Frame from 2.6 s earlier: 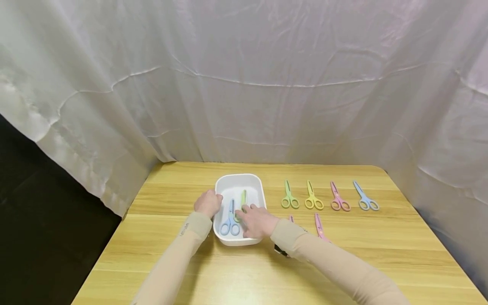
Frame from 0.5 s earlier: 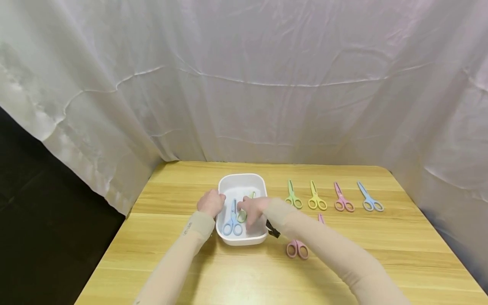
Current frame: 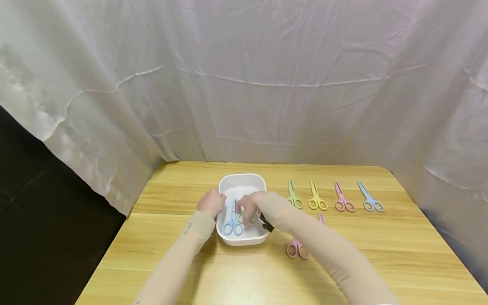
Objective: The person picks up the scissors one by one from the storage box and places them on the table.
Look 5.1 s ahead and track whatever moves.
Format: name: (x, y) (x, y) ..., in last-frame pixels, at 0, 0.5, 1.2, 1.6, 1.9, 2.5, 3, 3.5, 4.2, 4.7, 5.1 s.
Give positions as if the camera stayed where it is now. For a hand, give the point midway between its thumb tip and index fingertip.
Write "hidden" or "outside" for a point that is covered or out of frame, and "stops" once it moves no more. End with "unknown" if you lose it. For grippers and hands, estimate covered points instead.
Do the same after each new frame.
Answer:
green scissors: (245, 213) (246, 204) (247, 202) (248, 202) (249, 202) (244, 207) (241, 200) (239, 198) (237, 194) stops
right hand: (243, 220) (245, 218) (244, 217) (244, 215) (245, 210) (243, 204) (239, 195) (239, 190) (237, 183) (234, 184) (231, 188)

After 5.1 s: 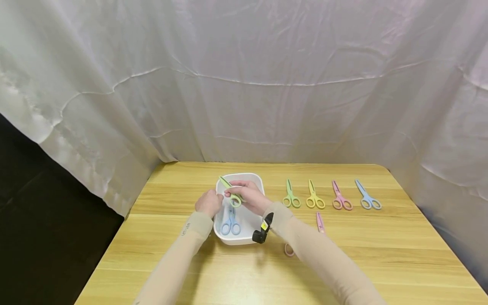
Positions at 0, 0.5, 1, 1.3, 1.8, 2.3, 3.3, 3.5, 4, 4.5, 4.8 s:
green scissors: (232, 192) (241, 193) (248, 194) (254, 193) (266, 192) (279, 193) (296, 199) (299, 200) (305, 202) (314, 203) (320, 204)
right hand: (229, 187) (237, 188) (243, 188) (249, 186) (261, 183) (275, 186) (292, 194) (295, 195) (301, 197) (311, 197) (316, 197)

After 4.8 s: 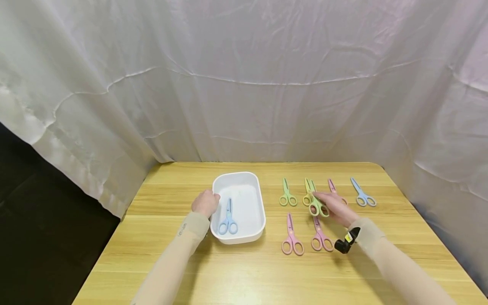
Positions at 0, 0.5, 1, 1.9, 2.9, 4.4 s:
green scissors: (316, 202) (324, 206) (329, 209) (341, 222) (348, 232) (349, 235)
right hand: (312, 196) (320, 198) (325, 201) (339, 215) (352, 225) (346, 226)

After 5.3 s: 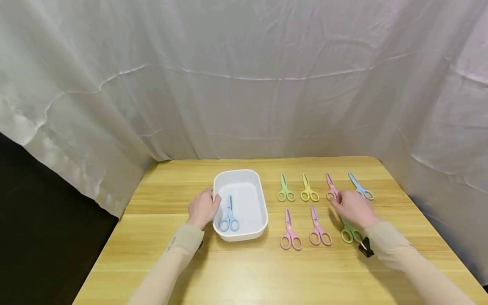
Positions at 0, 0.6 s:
right hand: (337, 202) (304, 195)

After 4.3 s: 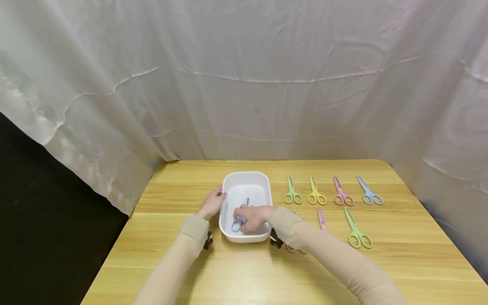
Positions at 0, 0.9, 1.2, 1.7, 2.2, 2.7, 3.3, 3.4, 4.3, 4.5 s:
blue scissors: (242, 217) (244, 217) (246, 217) (246, 219) (249, 219) (249, 218) (257, 226) (257, 226) (257, 222) (257, 221)
right hand: (240, 226) (240, 228) (241, 230) (245, 231) (246, 232) (247, 232) (252, 227) (252, 227) (252, 218) (253, 216)

